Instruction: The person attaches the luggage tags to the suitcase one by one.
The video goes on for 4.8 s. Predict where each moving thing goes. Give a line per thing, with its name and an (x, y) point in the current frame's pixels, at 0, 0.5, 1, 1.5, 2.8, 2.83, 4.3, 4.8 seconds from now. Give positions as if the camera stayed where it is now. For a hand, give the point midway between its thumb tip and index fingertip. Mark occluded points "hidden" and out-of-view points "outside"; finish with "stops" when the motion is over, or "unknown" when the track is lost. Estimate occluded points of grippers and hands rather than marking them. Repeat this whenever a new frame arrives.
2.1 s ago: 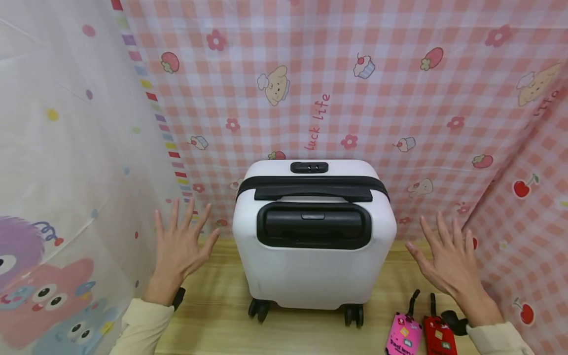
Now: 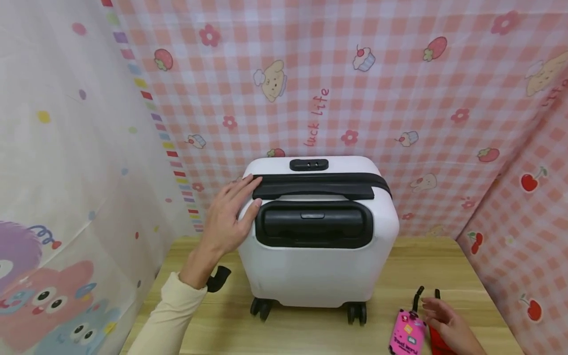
pink luggage tag: (408, 334) (406, 333) (407, 334) (405, 332) (402, 329) (402, 329) (420, 271) (384, 253)
right hand: (415, 303) (403, 311) (400, 311) (399, 309) (396, 306) (396, 305) (421, 238) (391, 216)

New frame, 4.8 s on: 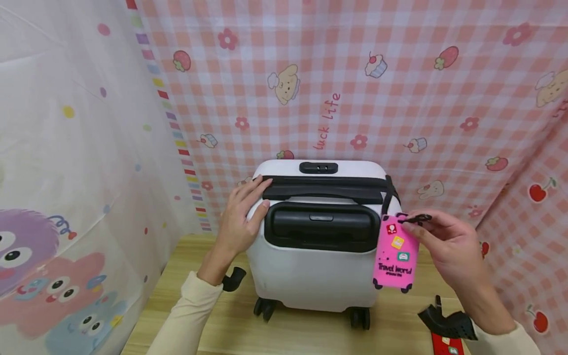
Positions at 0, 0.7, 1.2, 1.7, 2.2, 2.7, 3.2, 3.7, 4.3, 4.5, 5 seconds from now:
pink luggage tag: (396, 253) (354, 260) (340, 262) (322, 246) (316, 241) (315, 241) (313, 238) (310, 237) (299, 236) (297, 236) (294, 235)
left hand: (270, 191) (270, 191) (278, 188) (301, 187) (301, 194) (304, 193) (302, 191) (300, 181) (296, 176) (296, 173) (291, 165)
right hand: (399, 220) (346, 222) (329, 224) (315, 212) (309, 207) (306, 206) (306, 205) (306, 204) (306, 209) (304, 210) (299, 207)

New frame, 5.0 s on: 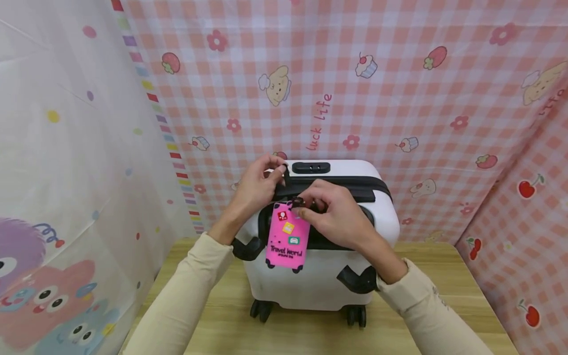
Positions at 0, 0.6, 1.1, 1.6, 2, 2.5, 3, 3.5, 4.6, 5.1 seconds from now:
left hand: (284, 167) (282, 158) (289, 171) (286, 174) (292, 182) (292, 186) (292, 186) (289, 187) (292, 194) (292, 197)
right hand: (292, 209) (291, 197) (290, 200) (292, 200) (294, 194) (295, 194) (294, 196) stops

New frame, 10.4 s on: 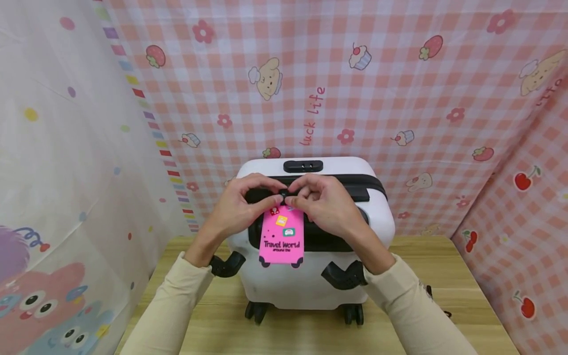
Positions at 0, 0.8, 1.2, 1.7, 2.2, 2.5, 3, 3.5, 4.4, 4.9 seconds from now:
left hand: (282, 194) (281, 194) (283, 193) (276, 198) (253, 218) stops
right hand: (286, 196) (286, 196) (287, 196) (286, 194) (285, 194) (287, 192) (310, 182) (378, 188) (432, 268) (440, 306)

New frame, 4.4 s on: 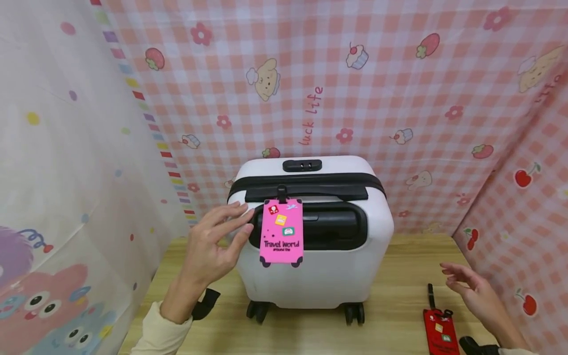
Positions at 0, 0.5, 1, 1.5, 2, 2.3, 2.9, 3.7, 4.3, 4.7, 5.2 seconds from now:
red luggage tag: (441, 333) (441, 333) (441, 333) (438, 333) (437, 333) (435, 333) (415, 306) (411, 262) (401, 256) (368, 262) (356, 255)
left hand: (253, 218) (252, 218) (252, 217) (251, 217) (251, 216) (251, 215) (251, 216) (251, 216) (252, 217) (254, 215) (257, 206)
right hand: (433, 266) (441, 304) (428, 305) (426, 306) (425, 308) (424, 305) (409, 276) (410, 230) (400, 221) (362, 225) (346, 215)

